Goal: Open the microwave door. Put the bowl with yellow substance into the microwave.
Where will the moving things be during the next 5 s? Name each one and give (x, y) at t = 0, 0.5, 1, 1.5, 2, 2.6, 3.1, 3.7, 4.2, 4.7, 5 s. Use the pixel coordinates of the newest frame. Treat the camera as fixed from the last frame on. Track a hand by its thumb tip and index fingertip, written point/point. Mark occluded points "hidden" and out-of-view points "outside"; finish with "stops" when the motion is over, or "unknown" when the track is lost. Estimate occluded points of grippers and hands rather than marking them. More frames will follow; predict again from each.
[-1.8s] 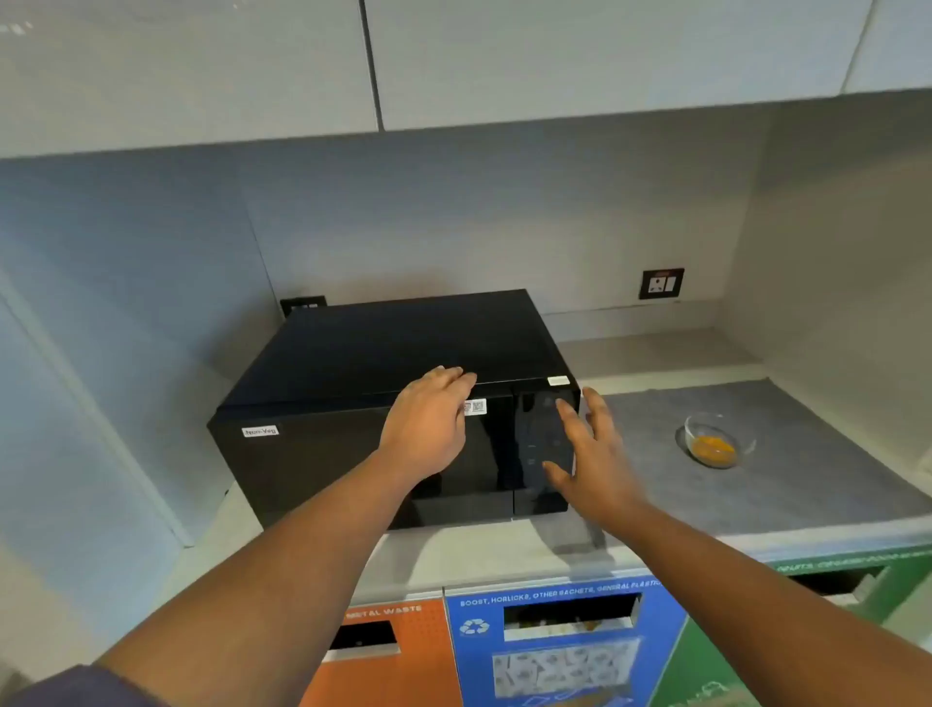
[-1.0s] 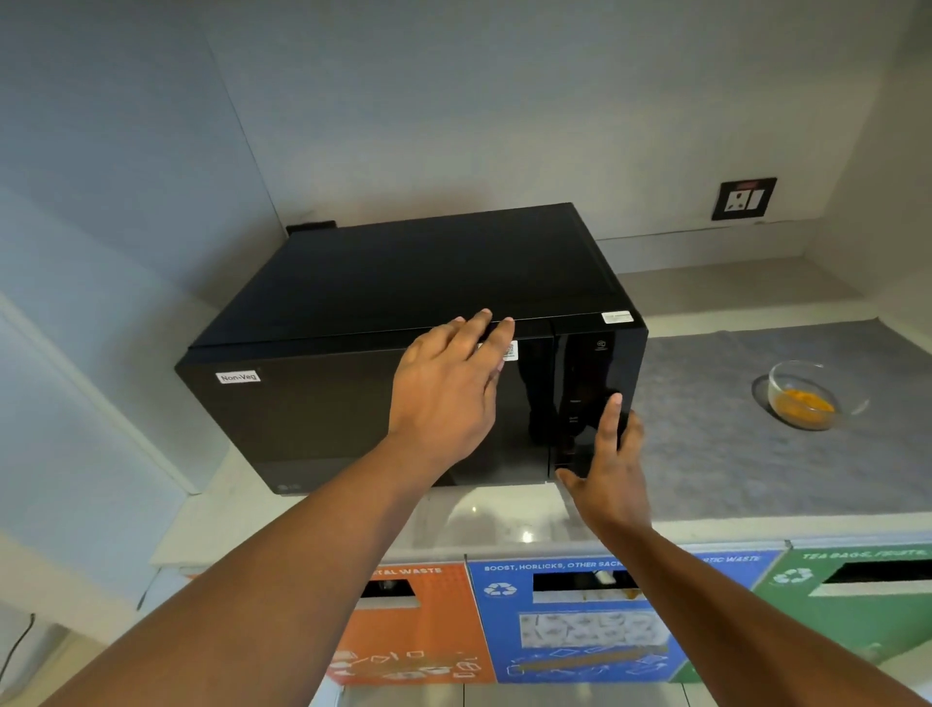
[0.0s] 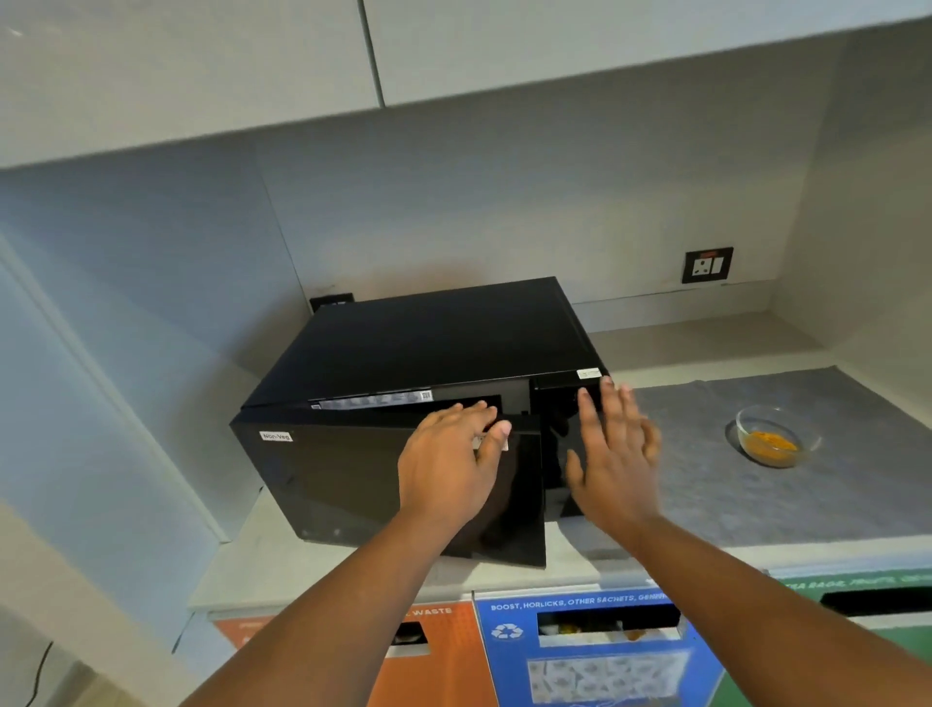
black microwave door: (399, 485) (383, 526) (370, 572) (295, 620) (238, 647) (213, 646) (212, 626) (207, 569) stops
left hand: (501, 424)/(493, 409) (470, 442)/(462, 441) (365, 498)/(337, 443) (286, 522)/(242, 445) (232, 539)/(226, 451) (196, 536)/(219, 452) (263, 511)/(236, 438) (503, 441)/(485, 380) (743, 419)/(724, 375) (741, 411)/(720, 410) (737, 405)/(741, 412)
right hand: (572, 455)/(589, 390) (553, 433)/(524, 364) (540, 442)/(516, 367) (515, 443)/(510, 365) (502, 444)/(506, 365) (501, 451)/(506, 365) (507, 447)/(506, 365) (601, 423)/(607, 368) (789, 415)/(799, 387) (829, 422)/(822, 412) (817, 420)/(803, 425)

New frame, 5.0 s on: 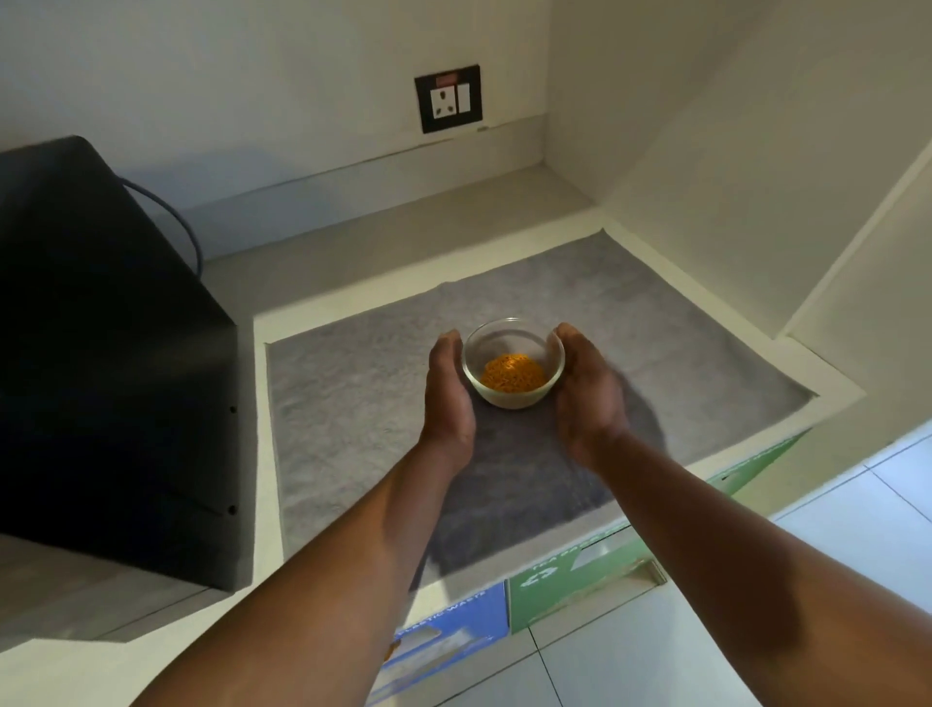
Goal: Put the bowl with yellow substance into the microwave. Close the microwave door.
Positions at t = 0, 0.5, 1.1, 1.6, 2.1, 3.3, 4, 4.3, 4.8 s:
glass bowl with yellow substance: (513, 364) (505, 379) (375, 550) outside outside outside outside outside outside
left hand: (452, 334)/(473, 335) (461, 350)/(492, 356) (274, 525)/(332, 538) outside outside outside outside outside unknown
right hand: (558, 334)/(537, 349) (549, 351)/(528, 361) (440, 520)/(432, 487) outside outside outside outside outside unknown

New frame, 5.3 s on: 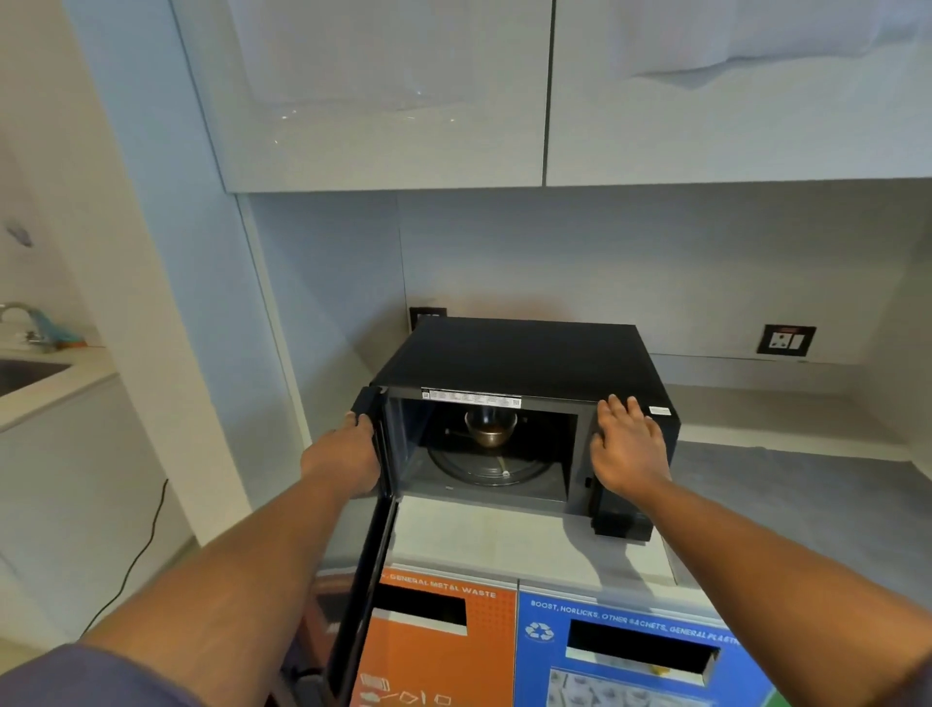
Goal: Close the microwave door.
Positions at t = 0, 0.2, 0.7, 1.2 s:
black microwave door: (347, 557) (367, 554) (461, 518) (476, 473)
left hand: (358, 460)/(362, 415) (380, 455)/(372, 414) (493, 433)/(486, 399) (551, 427)/(550, 394)

